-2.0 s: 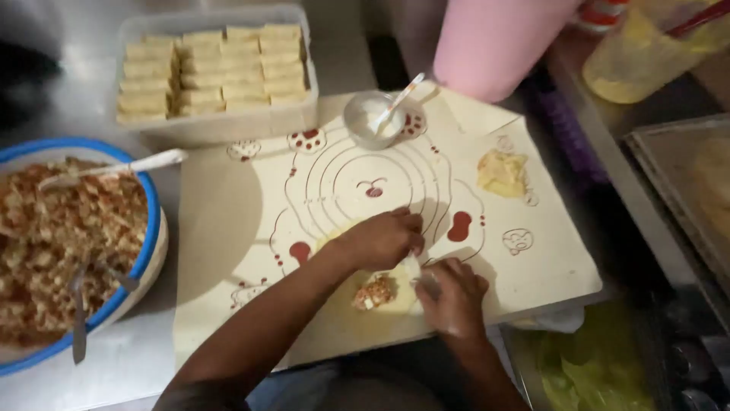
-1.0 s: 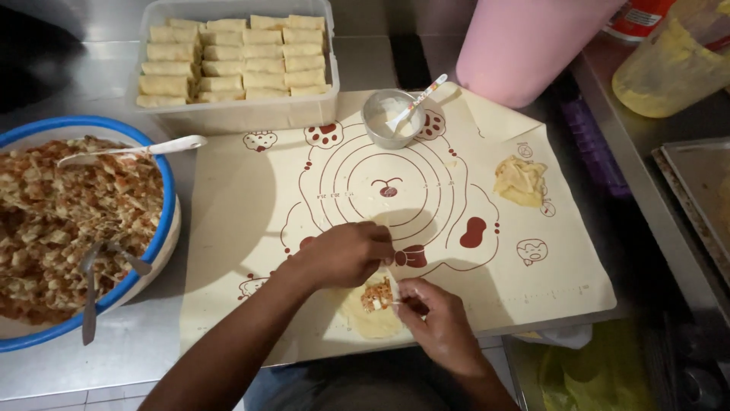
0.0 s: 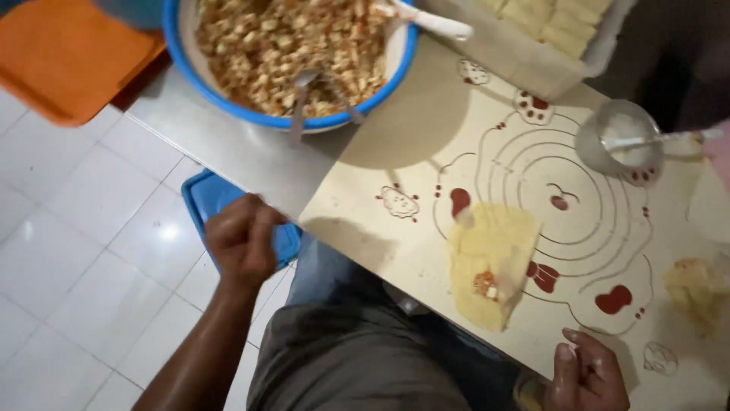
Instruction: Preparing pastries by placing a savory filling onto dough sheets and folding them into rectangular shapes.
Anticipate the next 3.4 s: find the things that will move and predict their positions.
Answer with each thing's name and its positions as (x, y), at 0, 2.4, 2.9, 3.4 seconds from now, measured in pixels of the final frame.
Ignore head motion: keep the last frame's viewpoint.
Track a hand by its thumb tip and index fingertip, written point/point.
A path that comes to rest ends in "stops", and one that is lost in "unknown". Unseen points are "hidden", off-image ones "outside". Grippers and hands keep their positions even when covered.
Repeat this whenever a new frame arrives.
blue rectangular plastic lid: (228, 211) hidden hidden (223, 228)
right hand: (566, 343)/(567, 338) (229, 153)/(231, 140) (222, 165)/(223, 144) (235, 179)/(171, 140)

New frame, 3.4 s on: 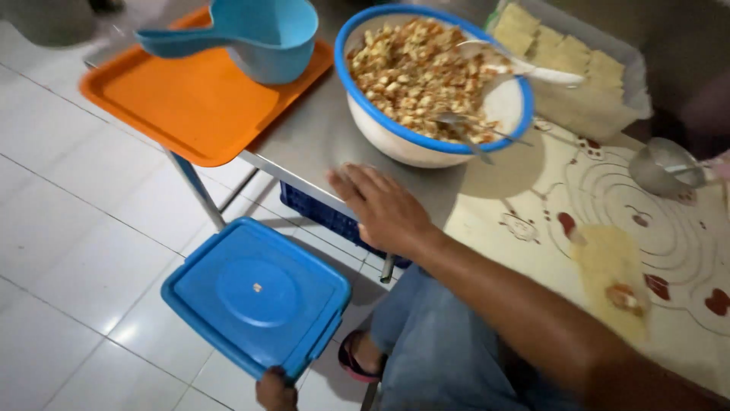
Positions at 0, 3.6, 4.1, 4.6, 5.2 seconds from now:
thin yellow pastry wrapper with filling: (613, 281) (613, 281) (613, 281) (613, 281) (610, 262)

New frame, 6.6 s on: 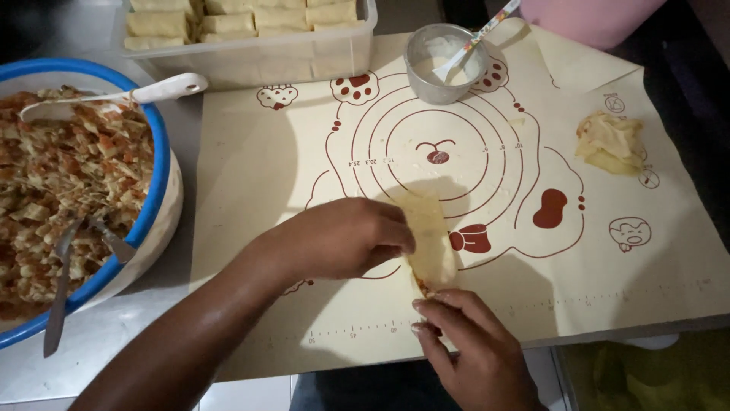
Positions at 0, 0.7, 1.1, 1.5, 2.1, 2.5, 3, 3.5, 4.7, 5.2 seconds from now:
thin yellow pastry wrapper with filling: (427, 245) (433, 279) (434, 262) (434, 262) (438, 278) (436, 278) (436, 278) (439, 276) (414, 231) (421, 237)
left hand: (405, 255)/(407, 256) (430, 234)/(449, 251) (393, 153)/(405, 135) (377, 222)/(369, 221) (446, 251)/(445, 253) (443, 250)/(450, 256) (443, 251)/(449, 254) (442, 250)/(437, 250) (377, 252)/(367, 257) (404, 245)/(394, 247)
right hand: (420, 326)/(419, 306) (442, 323)/(443, 302) (502, 305)/(504, 285) (487, 295)/(486, 279) (485, 293)/(484, 280) (471, 292)/(470, 277) (474, 293)/(472, 279) (473, 294)/(473, 279) (404, 303)/(407, 302) (427, 302)/(428, 293)

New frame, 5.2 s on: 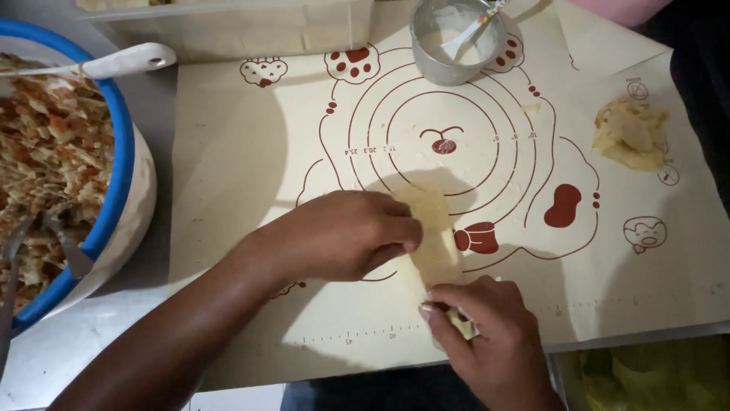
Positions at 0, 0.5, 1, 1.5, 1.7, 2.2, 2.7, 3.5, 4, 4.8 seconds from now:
thin yellow pastry wrapper with filling: (431, 249) (443, 273) (445, 260) (422, 256) (412, 253) (413, 252) (419, 252) (419, 252) (419, 252) (431, 266)
left hand: (407, 247)/(396, 250) (435, 245)/(434, 249) (408, 183)/(421, 177) (318, 186)/(326, 173) (320, 191)/(331, 175) (364, 230)/(370, 206) (373, 224)/(383, 180) (308, 192)/(317, 164) (312, 191)/(315, 179) (311, 195)/(324, 172)
right hand: (430, 308)/(431, 299) (452, 304)/(451, 290) (485, 267)/(481, 251) (431, 242)/(436, 241) (438, 241)/(443, 246) (444, 242)/(443, 235) (509, 51)/(479, 23) (449, 48)/(436, 50) (541, 202)/(474, 159) (510, 170)/(446, 173)

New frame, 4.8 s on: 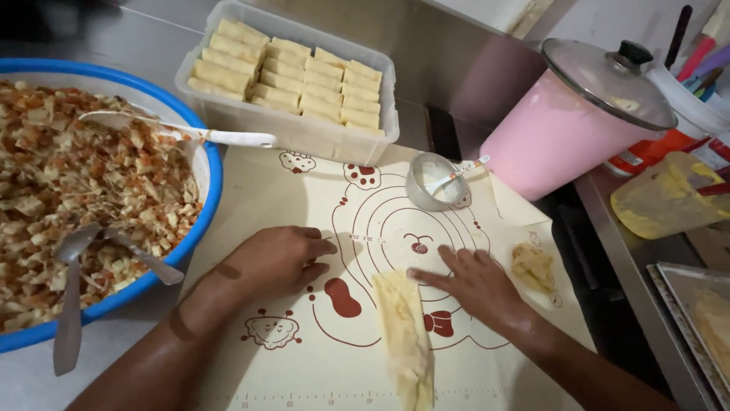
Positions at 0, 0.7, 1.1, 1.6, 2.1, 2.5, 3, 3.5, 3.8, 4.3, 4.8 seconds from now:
thin yellow pastry wrapper with filling: (405, 340) (409, 341) (411, 346) (439, 352) (419, 343) (416, 346) (428, 349) (437, 347) (447, 342) (408, 338) (410, 334)
left hand: (320, 265)/(332, 249) (321, 264)/(331, 250) (323, 269)/(332, 251) (371, 337)/(390, 319) (407, 310)/(417, 301) (409, 328)/(416, 323) (422, 326)/(423, 325) (433, 318)/(448, 317) (412, 347)/(414, 340) outside (423, 398)/(417, 403)
right hand: (458, 279)/(413, 271) (443, 261)/(393, 266) (419, 265)/(375, 271) (497, 264)/(448, 231) (450, 261)/(434, 245) (467, 260)/(463, 241) (462, 263)/(458, 244) (460, 265)/(457, 245) (486, 289)/(483, 265) outside/(434, 406) (435, 397)/(435, 390)

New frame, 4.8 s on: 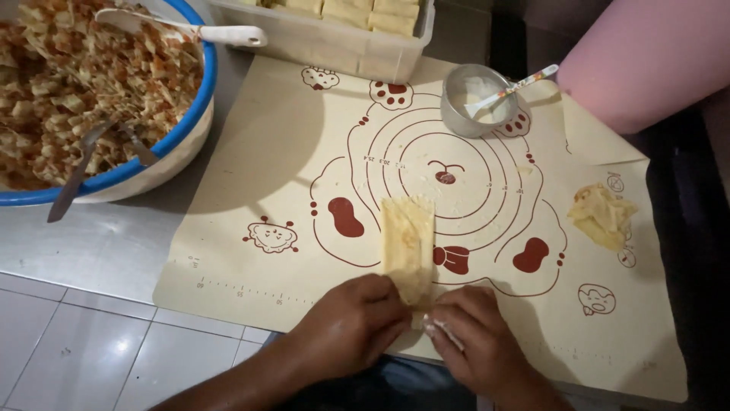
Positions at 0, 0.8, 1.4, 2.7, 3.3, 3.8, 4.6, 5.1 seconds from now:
thin yellow pastry wrapper with filling: (407, 257) (407, 238) (409, 233) (414, 214) (414, 219) (416, 204) (403, 192) (410, 185)
left hand: (408, 321)/(402, 325) (403, 267)/(404, 266) (401, 273)/(408, 263) (404, 244)/(402, 236) (395, 233)/(404, 210) (397, 216)/(409, 195) (352, 144)/(355, 114) (354, 149)/(363, 120)
right hand: (426, 324)/(429, 318) (412, 299)/(411, 280) (424, 278)/(422, 261) (420, 238)/(418, 229) (419, 237)/(418, 202) (426, 218)/(418, 190) (412, 214)/(405, 191) (416, 208)/(403, 176)

